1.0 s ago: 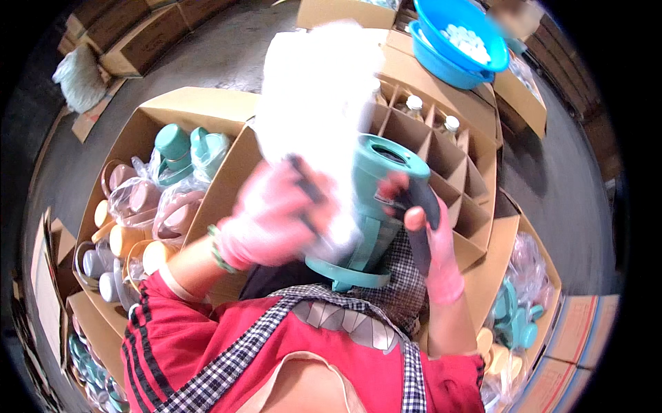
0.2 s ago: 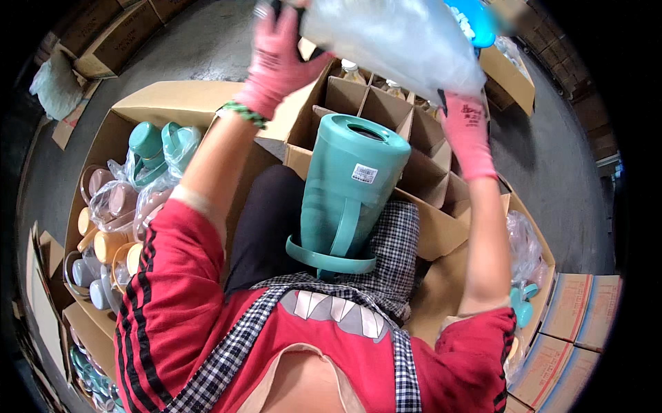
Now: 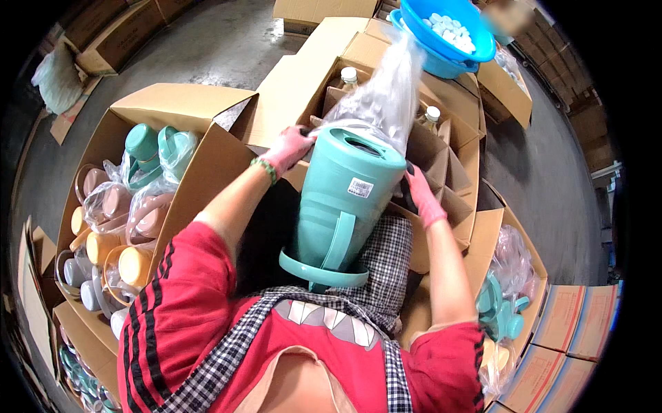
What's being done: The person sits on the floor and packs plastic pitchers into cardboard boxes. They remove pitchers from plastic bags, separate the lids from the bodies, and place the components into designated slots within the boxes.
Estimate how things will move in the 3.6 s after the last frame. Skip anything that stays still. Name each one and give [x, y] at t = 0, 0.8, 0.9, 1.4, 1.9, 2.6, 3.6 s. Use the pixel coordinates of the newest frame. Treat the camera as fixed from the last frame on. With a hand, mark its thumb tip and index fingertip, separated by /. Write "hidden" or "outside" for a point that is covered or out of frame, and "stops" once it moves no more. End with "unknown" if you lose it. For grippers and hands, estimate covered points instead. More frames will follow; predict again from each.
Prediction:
teal plastic pitcher: [343, 206] [333, 206] [337, 204] [393, 143] [296, 232] [299, 230] [116, 34]
clear plastic bag: [381, 101] [340, 169] [342, 167] [452, 196] [346, 253] [319, 244] [121, 35]
left hand: [319, 136]/[310, 140] [274, 286]/[281, 272] [267, 274]/[270, 254] [320, 233]/[332, 189] [249, 236]/[253, 155] [326, 275]/[353, 251] [175, 178]/[167, 174]
right hand: [398, 163]/[390, 162] [326, 263]/[327, 258] [345, 254]/[345, 250] [469, 195]/[489, 173] [345, 272]/[353, 247] [397, 239]/[430, 211] unknown

